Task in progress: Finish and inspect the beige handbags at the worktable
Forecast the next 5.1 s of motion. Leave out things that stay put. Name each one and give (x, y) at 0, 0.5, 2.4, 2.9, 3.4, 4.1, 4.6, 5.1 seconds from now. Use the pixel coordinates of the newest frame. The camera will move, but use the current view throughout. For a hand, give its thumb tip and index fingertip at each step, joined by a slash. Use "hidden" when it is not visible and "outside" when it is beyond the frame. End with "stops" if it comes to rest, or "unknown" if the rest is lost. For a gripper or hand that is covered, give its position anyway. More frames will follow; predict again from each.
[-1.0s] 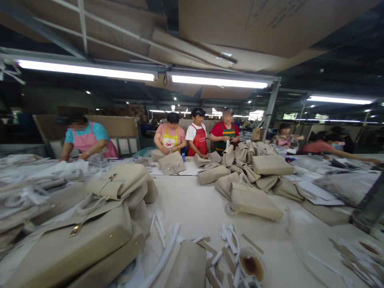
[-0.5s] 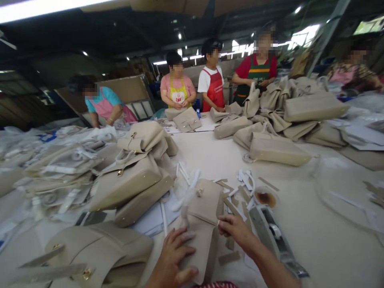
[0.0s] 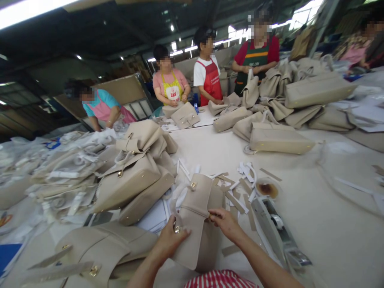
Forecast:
beige handbag with gold clasp: (197, 222) (196, 223) hidden hidden (201, 217) (199, 224) (197, 212) (190, 211)

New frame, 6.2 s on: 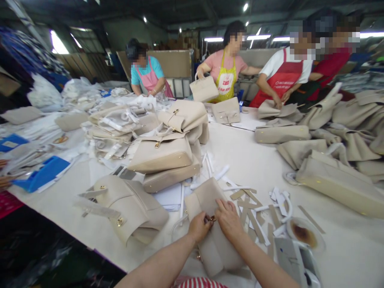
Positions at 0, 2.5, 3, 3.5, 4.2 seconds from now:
beige handbag with gold clasp: (213, 226) (223, 206) (224, 204) (228, 188) (209, 153)
left hand: (211, 223)/(209, 221) (191, 214)/(197, 215) (219, 223)/(214, 209) (228, 187)/(221, 169) (218, 139)/(218, 133)

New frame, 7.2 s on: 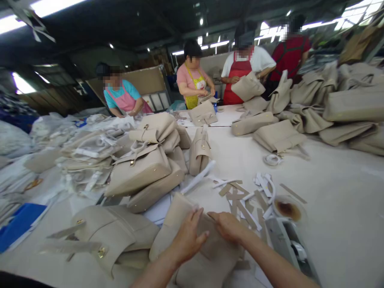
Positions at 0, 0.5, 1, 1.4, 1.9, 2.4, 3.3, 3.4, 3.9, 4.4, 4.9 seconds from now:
beige handbag with gold feet: (198, 244) (199, 244) (195, 242) (193, 243) (193, 241) (192, 243) (190, 242) (191, 242) (191, 246) (190, 242) (192, 243)
left hand: (203, 232)/(202, 208) (206, 241)/(211, 230) (206, 242)/(211, 232) stops
right hand: (219, 228)/(207, 219) (241, 237)/(234, 233) (229, 240)/(229, 245) (230, 243)/(229, 244) (238, 248)/(231, 250) (232, 245)/(231, 250) (234, 245)/(232, 251) (233, 245)/(232, 251) (231, 246)/(231, 254) (229, 245)/(230, 248) (207, 208)/(208, 210)

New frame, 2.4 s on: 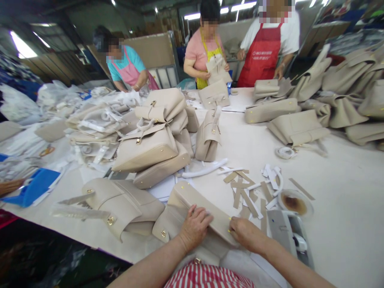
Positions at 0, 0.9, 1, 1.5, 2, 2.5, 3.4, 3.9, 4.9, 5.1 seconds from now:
right hand: (234, 230)/(232, 234) (236, 231)/(234, 235) (235, 230)/(233, 235) (232, 231)/(231, 237) (231, 229)/(231, 232) (213, 194)/(213, 195) (226, 216)/(229, 214) unknown

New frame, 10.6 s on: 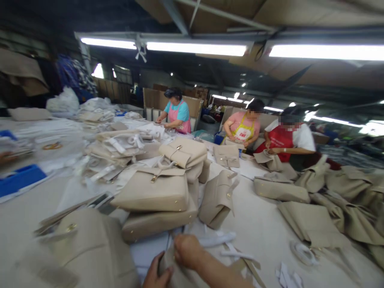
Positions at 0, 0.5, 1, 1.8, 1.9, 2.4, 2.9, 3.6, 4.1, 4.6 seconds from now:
beige handbag with gold feet: (183, 272) outside outside outside outside outside outside (186, 278) (183, 282) outside
right hand: (178, 252)/(177, 248) (181, 259)/(178, 263) (180, 258)/(178, 262) (180, 259)/(179, 265) (180, 260)/(179, 265) (179, 253)/(179, 256) (180, 260)/(179, 263) (176, 262)/(178, 259) (174, 261)/(176, 257) (179, 237)/(176, 238)

